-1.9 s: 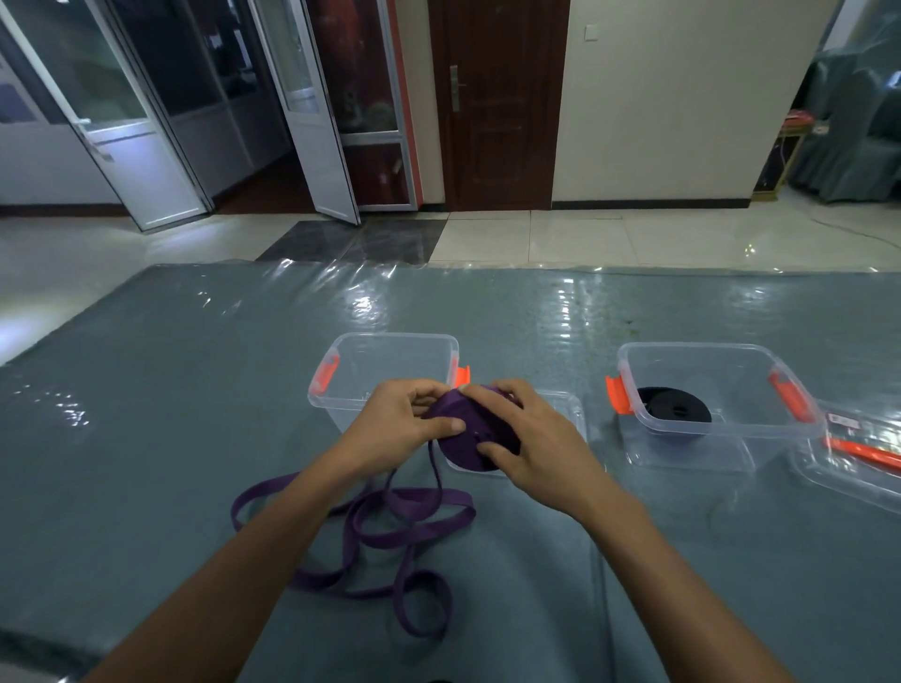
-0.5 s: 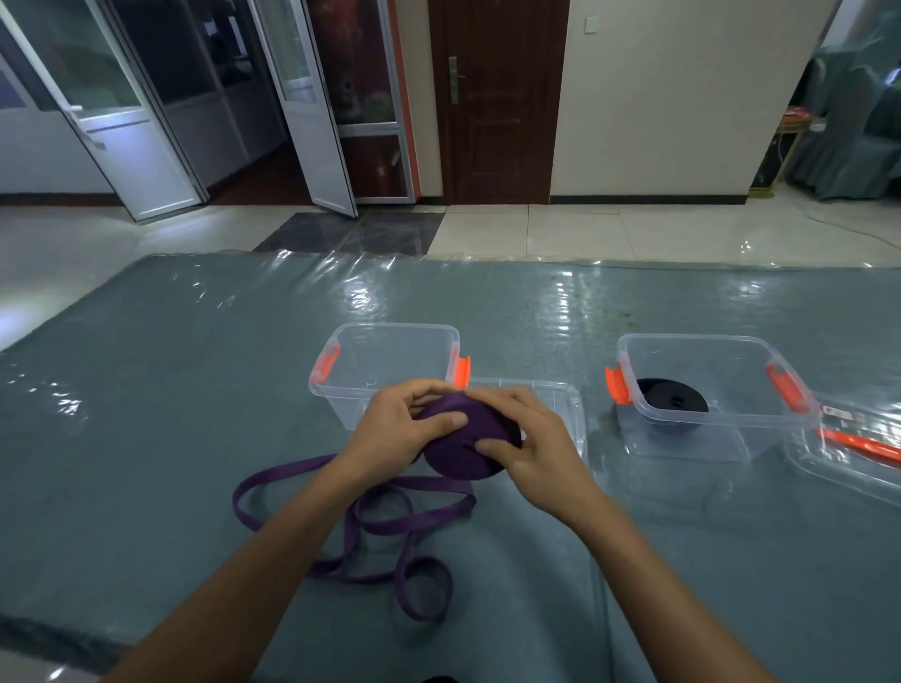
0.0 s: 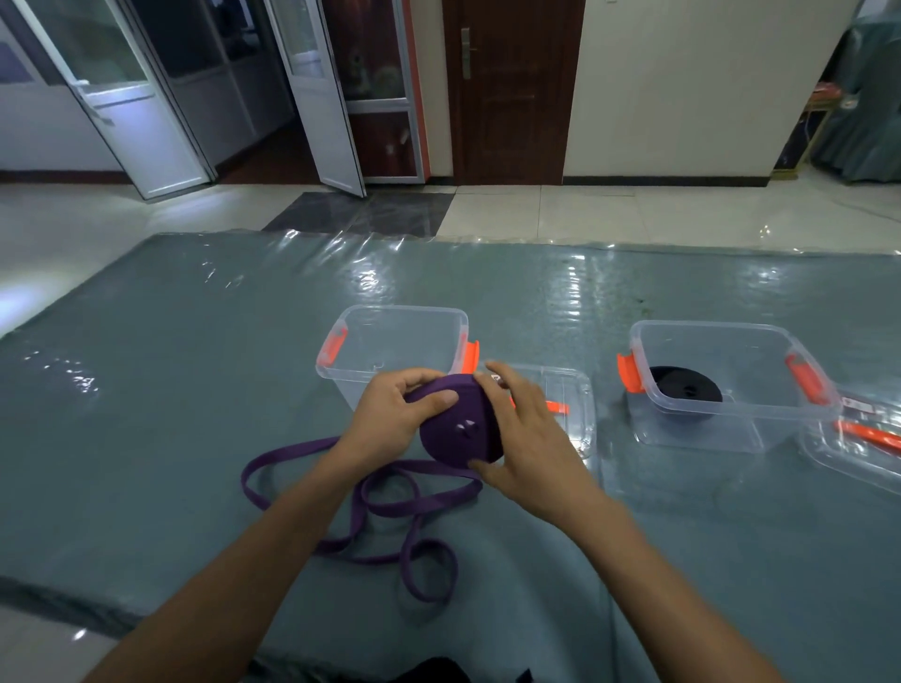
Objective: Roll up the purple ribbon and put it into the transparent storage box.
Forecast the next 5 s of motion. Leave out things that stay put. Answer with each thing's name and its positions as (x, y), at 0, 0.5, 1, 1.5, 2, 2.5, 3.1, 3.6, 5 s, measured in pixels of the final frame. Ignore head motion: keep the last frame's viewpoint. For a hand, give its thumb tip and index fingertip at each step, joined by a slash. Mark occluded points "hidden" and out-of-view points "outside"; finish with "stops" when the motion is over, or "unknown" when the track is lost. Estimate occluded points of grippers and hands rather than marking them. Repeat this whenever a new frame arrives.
purple ribbon: (463, 423) (421, 420) (379, 344) (402, 350) (404, 369) (409, 374) (404, 366) stops
purple ribbon: (387, 507) (387, 507) (387, 507) (387, 507) (387, 507) (387, 507) (387, 507) (389, 518) (387, 470)
left hand: (456, 392)/(458, 379) (417, 403)/(418, 384) (359, 330)/(360, 320) (377, 343)/(387, 343) (383, 363)/(382, 365) (392, 374)/(391, 373) (393, 354)/(403, 348) (391, 490)/(406, 461) (408, 376)/(414, 351)
right hand: (468, 465)/(477, 374) (427, 453)/(441, 378) (402, 344)/(405, 321) (415, 354)/(424, 350) (426, 370)/(426, 363) (421, 375)/(427, 377) (411, 355)/(404, 343) (469, 507)/(467, 485) (433, 355)/(423, 349)

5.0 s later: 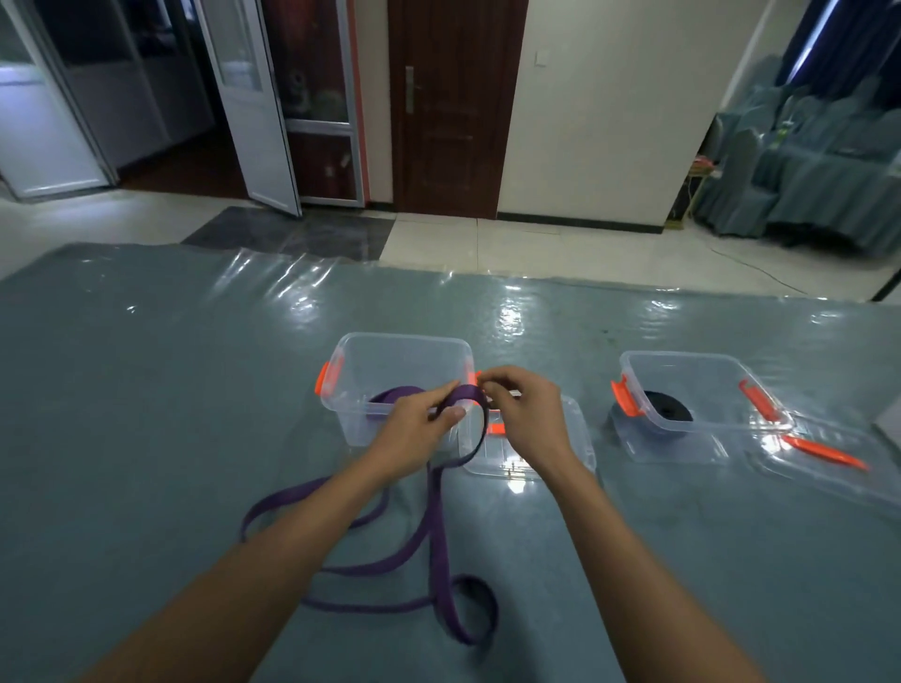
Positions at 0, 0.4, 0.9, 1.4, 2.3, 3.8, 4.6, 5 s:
purple ribbon: (434, 507) (430, 501) (423, 484) (419, 492) (431, 500) (433, 443) (439, 436) (435, 444)
left hand: (461, 409)/(460, 384) (460, 410)/(464, 398) (452, 418)/(456, 392) (448, 422)/(447, 423) (454, 425)/(456, 406) (433, 439)/(437, 427) (439, 438)/(449, 417) (435, 449)/(450, 425)
right hand: (489, 387)/(478, 382) (482, 426)/(481, 394) (470, 394)/(464, 378) (474, 397)/(470, 361) (459, 411)/(459, 413) (452, 452)/(439, 431) (457, 442)/(447, 422) (453, 446)/(452, 419)

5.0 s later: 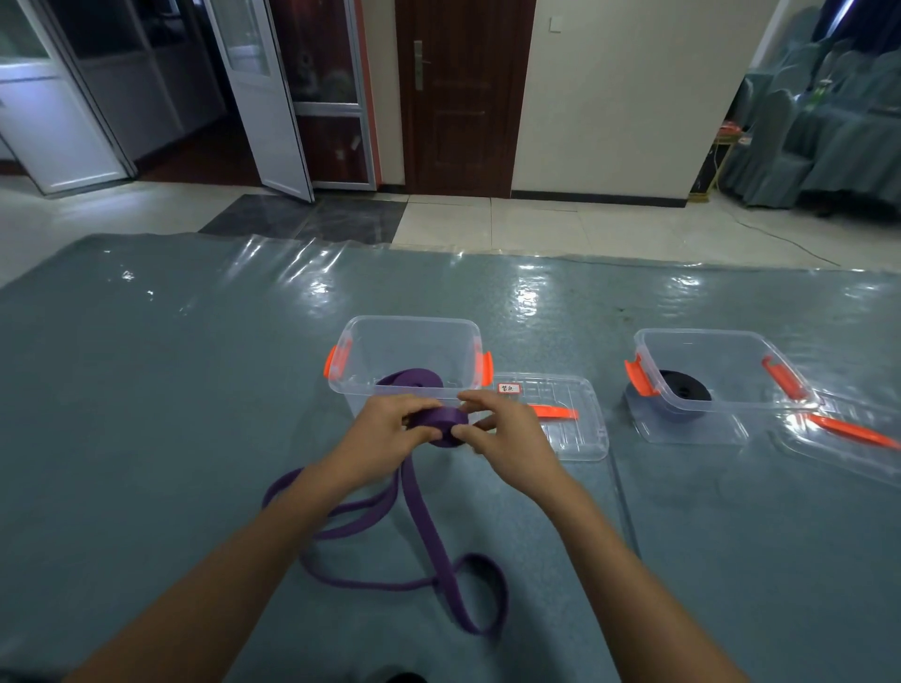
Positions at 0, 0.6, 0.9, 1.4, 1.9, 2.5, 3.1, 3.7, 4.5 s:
purple ribbon: (442, 425) (442, 421) (453, 396) (449, 419) (451, 423) (445, 420) (447, 409) (442, 408) (437, 427)
left hand: (439, 430)/(454, 406) (437, 423)/(448, 398) (447, 402)/(449, 371) (441, 423)/(443, 392) (438, 424)/(445, 394) (439, 420)/(444, 389) (434, 413)/(432, 381) (431, 416)/(426, 383) (432, 423)/(438, 389)
right hand: (457, 427)/(456, 401) (454, 429)/(447, 397) (463, 407)/(457, 389) (464, 421)/(457, 397) (464, 419)/(453, 388) (466, 412)/(454, 385) (461, 418)/(467, 386) (460, 416)/(465, 390) (451, 425)/(442, 390)

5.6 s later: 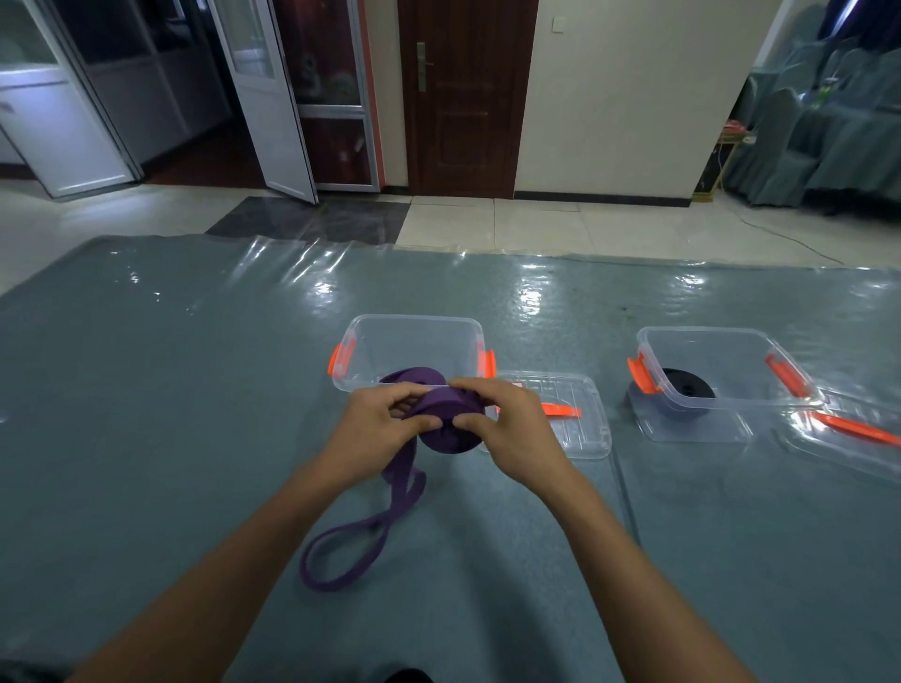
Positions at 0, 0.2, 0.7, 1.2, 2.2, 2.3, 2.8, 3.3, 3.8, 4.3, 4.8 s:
purple ribbon: (450, 420) (457, 401) (447, 421) (462, 425) (463, 412) (460, 418) (458, 398) (455, 290) (398, 251) (344, 258) (340, 273)
left hand: (437, 421)/(442, 388) (436, 408)/(434, 381) (439, 415)/(446, 396) (425, 395)/(441, 376) (446, 412)/(455, 391) (443, 419)/(452, 397) (440, 401)/(444, 379) (428, 299)/(429, 275) (369, 264)/(371, 245) (313, 272)/(314, 255) (314, 285)/(317, 271)
right hand: (458, 419)/(450, 382) (471, 406)/(475, 375) (460, 412)/(437, 381) (480, 408)/(458, 386) (484, 396)/(481, 373) (481, 402)/(478, 378) (480, 396)/(487, 360) (432, 459)/(428, 422) (399, 515)/(404, 506) (488, 434)/(485, 421) (488, 457)/(489, 460)

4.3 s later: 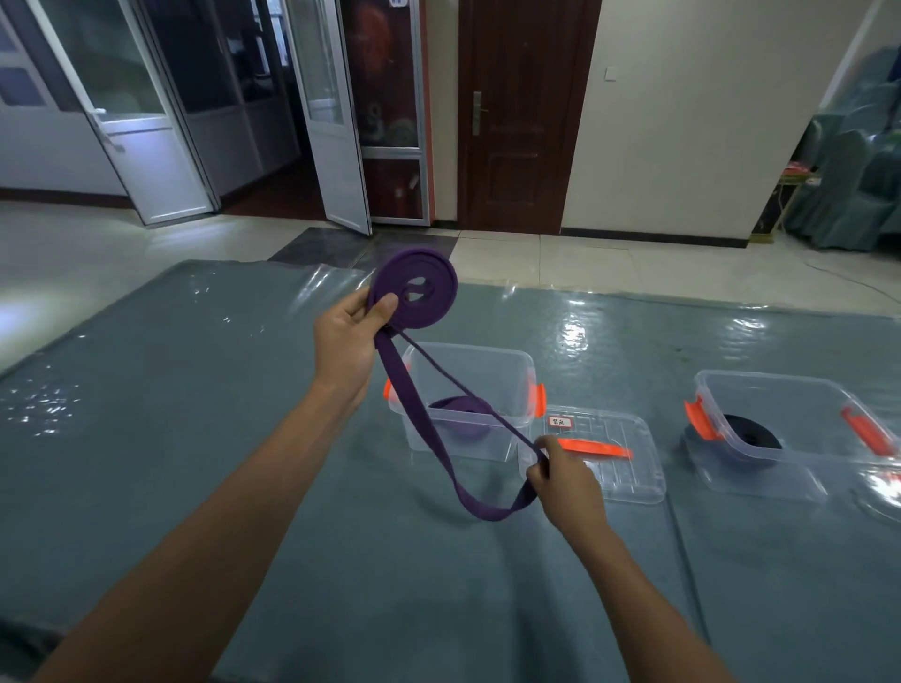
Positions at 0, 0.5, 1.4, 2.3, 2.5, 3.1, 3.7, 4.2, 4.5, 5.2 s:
purple ribbon: (415, 290) (410, 303) (507, 435) (529, 410) (521, 435) (529, 431) (517, 423) (514, 417) (499, 432) (500, 439)
left hand: (391, 302)/(392, 287) (389, 313)/(393, 301) (494, 433)/(501, 417) (501, 413)/(505, 388) (501, 429)/(509, 407) (509, 428)/(511, 403) (490, 425)/(496, 403) (487, 416)/(491, 389) (484, 424)/(492, 399) (488, 426)/(491, 403)
right hand: (540, 467)/(537, 454) (538, 491)/(540, 494) (526, 437)/(516, 406) (542, 426)/(559, 378) (543, 433)/(530, 391) (546, 441)/(562, 402) (539, 438)/(542, 390) (531, 427)/(545, 380) (518, 437)/(500, 389) (507, 442)/(493, 393)

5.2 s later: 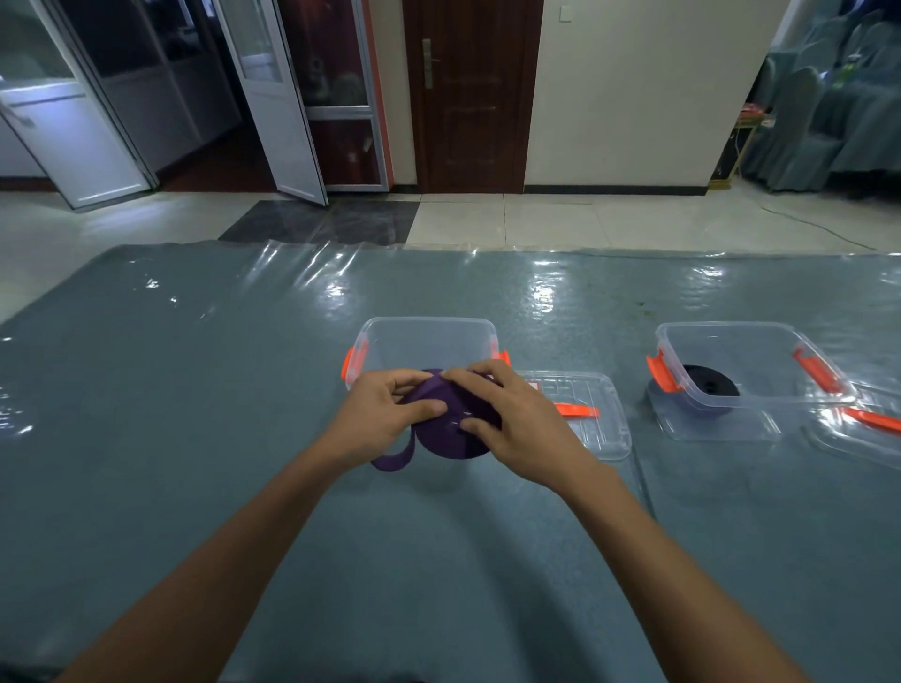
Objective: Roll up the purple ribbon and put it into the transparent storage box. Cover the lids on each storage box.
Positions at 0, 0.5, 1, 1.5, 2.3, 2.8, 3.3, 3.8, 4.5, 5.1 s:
purple ribbon: (455, 418) (437, 394) (412, 363) (424, 339) (433, 381) (431, 369) stops
clear lid with orange handle: (566, 413) (566, 413) (566, 413) (566, 413) (566, 413) (566, 413) (566, 413) (559, 410) (529, 348) (428, 356)
left hand: (442, 405)/(445, 381) (413, 378)/(418, 365) (392, 346)/(394, 333) (404, 327)/(406, 329) (419, 376)/(413, 375) (442, 355)/(441, 355) (523, 432)/(529, 419) (522, 436)/(507, 420) (479, 362)/(472, 329) (368, 386)/(358, 377)
right hand: (463, 419)/(444, 370) (451, 397)/(459, 355) (440, 366)/(433, 335) (445, 342)/(446, 328) (449, 374)/(451, 375) (462, 341)/(459, 332) (597, 431)/(603, 416) (610, 443)/(616, 436) (570, 394)/(582, 407) (478, 371)/(494, 375)

